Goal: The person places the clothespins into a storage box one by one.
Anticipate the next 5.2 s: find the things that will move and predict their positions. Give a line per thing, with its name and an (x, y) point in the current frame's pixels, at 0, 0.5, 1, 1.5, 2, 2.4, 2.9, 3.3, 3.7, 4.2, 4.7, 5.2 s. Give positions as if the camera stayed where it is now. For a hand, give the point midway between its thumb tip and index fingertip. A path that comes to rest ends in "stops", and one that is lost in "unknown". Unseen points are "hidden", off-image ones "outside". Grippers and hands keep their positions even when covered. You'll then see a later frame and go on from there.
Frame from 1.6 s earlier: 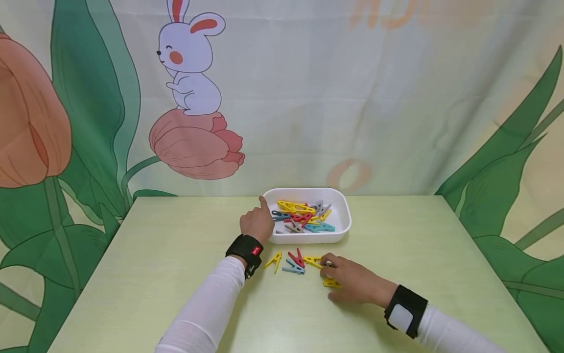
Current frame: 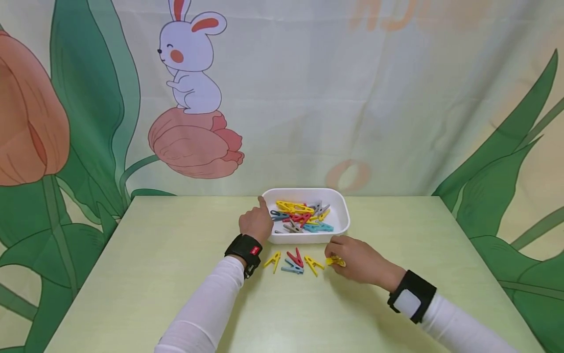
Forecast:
yellow clothespin: (335, 262) (335, 243) (337, 224) (329, 205) (320, 189) (314, 182) (311, 183) hidden hidden hidden hidden hidden
right hand: (319, 255) (319, 239) (322, 222) (316, 206) (307, 190) (300, 184) (299, 185) (287, 181) (281, 188) unknown

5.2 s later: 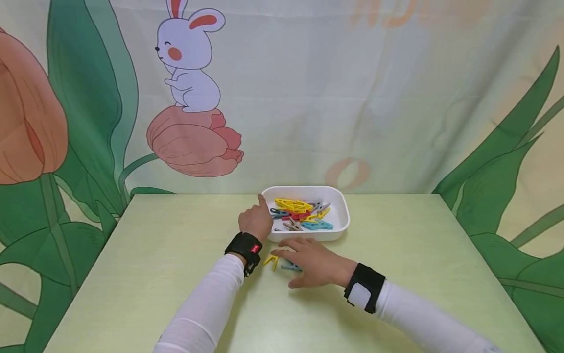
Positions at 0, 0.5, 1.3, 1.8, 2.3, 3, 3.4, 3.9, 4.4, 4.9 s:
yellow clothespin: (272, 260) (272, 260) (278, 277) (284, 276) (297, 274) (318, 245) (317, 219) (318, 197) (318, 192) (313, 195)
right hand: (274, 259) (267, 260) (272, 265) (278, 266) (289, 264) (305, 239) (307, 217) (305, 196) (306, 192) (300, 194)

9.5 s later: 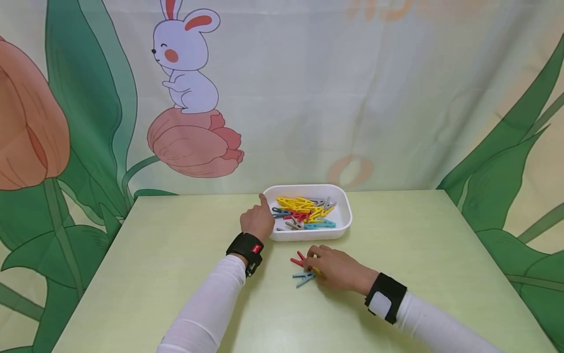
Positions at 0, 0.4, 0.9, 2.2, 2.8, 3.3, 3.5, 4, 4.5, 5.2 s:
right hand: (301, 263) (302, 262) (304, 252) (299, 193) (294, 194) (290, 196) (290, 192) (322, 190) (333, 198) (332, 198)

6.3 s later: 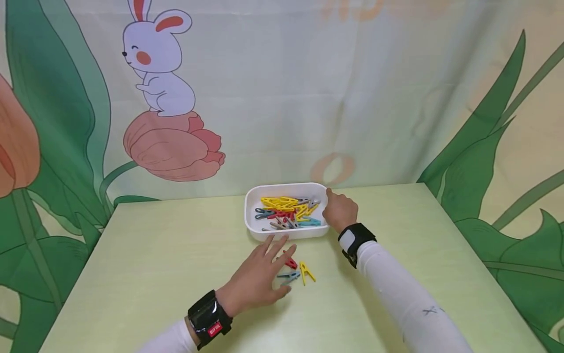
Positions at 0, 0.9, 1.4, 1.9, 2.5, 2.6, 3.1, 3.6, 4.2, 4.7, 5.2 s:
blue clothespin: (290, 277) (289, 285) (287, 288) (281, 255) (276, 202) (278, 193) (287, 185) (284, 190) hidden hidden hidden
left hand: (286, 257) (283, 276) (279, 276) (275, 250) (273, 199) (275, 194) (281, 187) (279, 191) (281, 191) (286, 185) (293, 199)

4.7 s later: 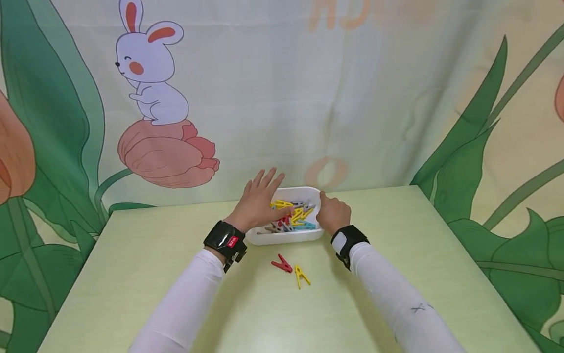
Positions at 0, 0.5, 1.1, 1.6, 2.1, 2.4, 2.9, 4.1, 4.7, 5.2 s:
red clothespin: (283, 265) (283, 265) (283, 265) (286, 272) (289, 280) (291, 284) (288, 284) (284, 223) (281, 201) (285, 188)
left hand: (280, 190) (287, 204) (297, 247) (294, 267) (289, 269) (288, 271) (285, 272) (281, 221) (280, 203) (283, 189)

